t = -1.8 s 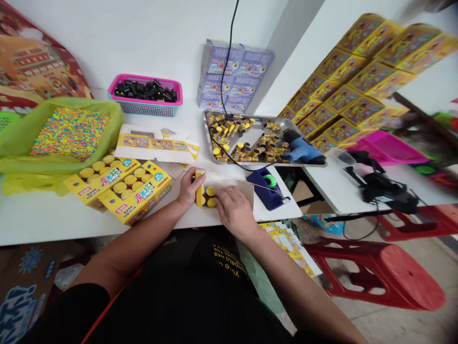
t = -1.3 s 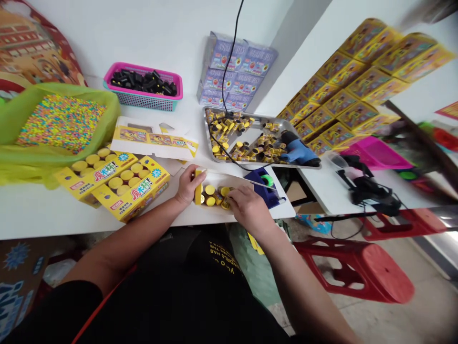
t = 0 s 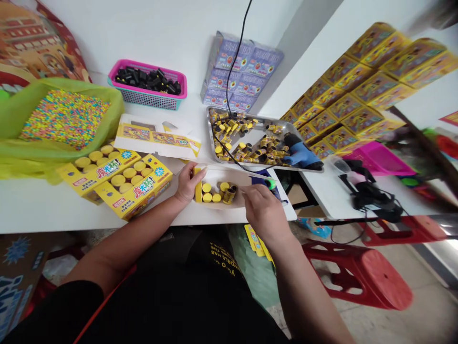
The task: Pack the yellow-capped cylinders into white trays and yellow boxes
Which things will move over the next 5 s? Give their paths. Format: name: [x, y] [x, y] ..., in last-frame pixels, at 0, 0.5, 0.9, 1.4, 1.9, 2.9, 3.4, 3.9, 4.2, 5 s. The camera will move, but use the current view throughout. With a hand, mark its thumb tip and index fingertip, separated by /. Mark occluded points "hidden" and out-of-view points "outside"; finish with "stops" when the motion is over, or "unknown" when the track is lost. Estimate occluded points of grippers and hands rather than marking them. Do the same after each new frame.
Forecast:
yellow-capped cylinder: [229, 196] [227, 195] [226, 193] [210, 178] [206, 174] [207, 176] hidden hidden hidden hidden
right hand: [246, 196]/[233, 189] [226, 200]/[226, 191] [230, 197]/[227, 190] [207, 182]/[212, 174] [206, 177]/[206, 173] [215, 176]/[211, 174] [204, 175]/[210, 172] [214, 176]/[209, 173] [237, 196]/[229, 197] [230, 192]/[226, 192]

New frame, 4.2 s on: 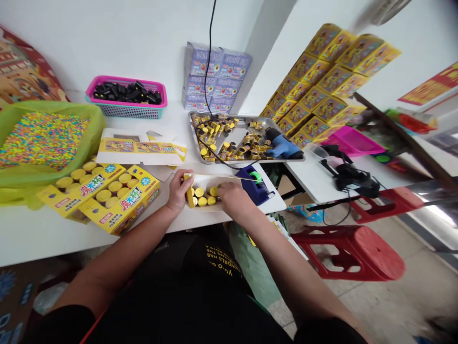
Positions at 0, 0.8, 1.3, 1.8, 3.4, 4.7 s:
right hand: [226, 196]/[220, 197] [220, 192]/[217, 193] [226, 195]/[219, 192] [221, 191]/[221, 180] unknown

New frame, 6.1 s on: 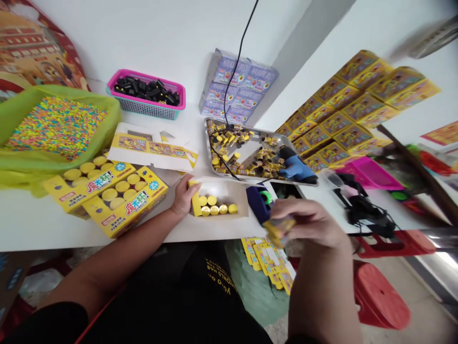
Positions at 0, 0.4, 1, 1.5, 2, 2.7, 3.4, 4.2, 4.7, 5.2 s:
open yellow cardboard box: [218, 203] [218, 206] [219, 206] [218, 207] [218, 208] [217, 202] [219, 207] [217, 205] [216, 205] [220, 214]
handful of yellow-capped cylinders: [279, 228] [209, 199] [207, 199] [207, 202] [209, 201] [214, 198] [214, 198] hidden hidden hidden
yellow-capped cylinder: hidden hidden hidden hidden hidden hidden [239, 145] [221, 199] [220, 201] [234, 209]
right hand: [281, 223]/[271, 211] [207, 196]/[199, 187] [208, 200]/[213, 190] [210, 211]/[209, 203] [226, 207]/[218, 200] [295, 178]/[295, 179] [236, 150]/[239, 145] [223, 202]/[222, 196] [220, 206]/[215, 201] [246, 163]/[244, 162]

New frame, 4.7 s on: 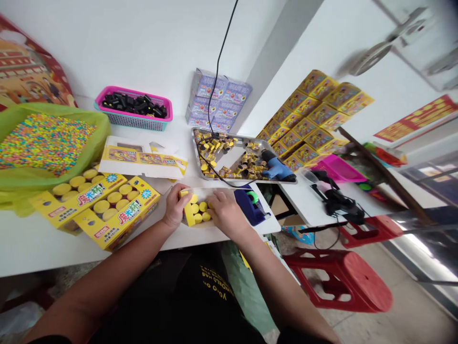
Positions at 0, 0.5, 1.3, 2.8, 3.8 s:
yellow-capped cylinder: [211, 205] [225, 212] [225, 212] hidden hidden
left hand: [190, 193]/[189, 192] [193, 196]/[195, 195] [193, 194]/[194, 194] [187, 193]/[178, 183] [201, 200]/[204, 195]
right hand: [212, 209]/[207, 206] [233, 168]/[231, 168] [212, 160]/[214, 160] [199, 203]/[202, 195] [209, 190]/[207, 185]

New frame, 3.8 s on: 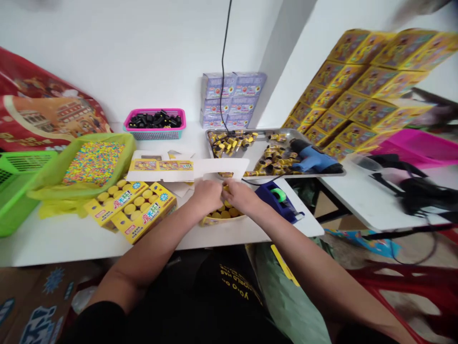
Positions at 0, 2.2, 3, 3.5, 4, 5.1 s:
yellow-capped cylinder: hidden [218, 189] [216, 185] [221, 187] [227, 189] [225, 195]
left hand: [216, 201]/[218, 196] [213, 192]/[213, 189] [215, 189]/[213, 186] unknown
right hand: [223, 191]/[222, 186] [223, 193]/[223, 195] [224, 193]/[221, 194] [242, 182]/[240, 188] unknown

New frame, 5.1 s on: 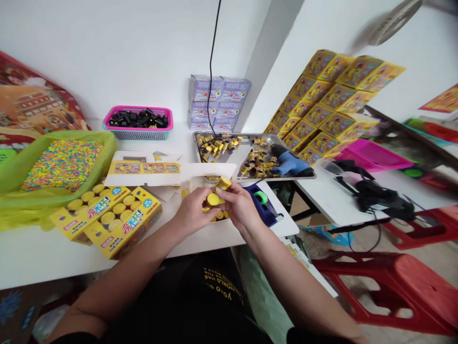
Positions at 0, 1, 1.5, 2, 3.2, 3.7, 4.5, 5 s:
yellow-capped cylinder: [224, 183] [222, 189] [218, 195] hidden hidden hidden hidden hidden
bunch of yellow-capped cylinders: hidden hidden hidden hidden hidden hidden [250, 149] [213, 181]
left hand: [215, 208]/[214, 200] [193, 199]/[196, 196] [194, 195]/[195, 196] [191, 197]/[191, 201] [186, 202]/[179, 185] [184, 201]/[179, 185] [183, 200]/[178, 187] [204, 182]/[211, 179]
right hand: [215, 190]/[217, 185] [217, 192]/[216, 186] [224, 193]/[218, 192] [221, 191]/[217, 191] [236, 162]/[245, 158] [233, 162]/[242, 159] [245, 143]/[248, 144] [207, 187]/[215, 181]

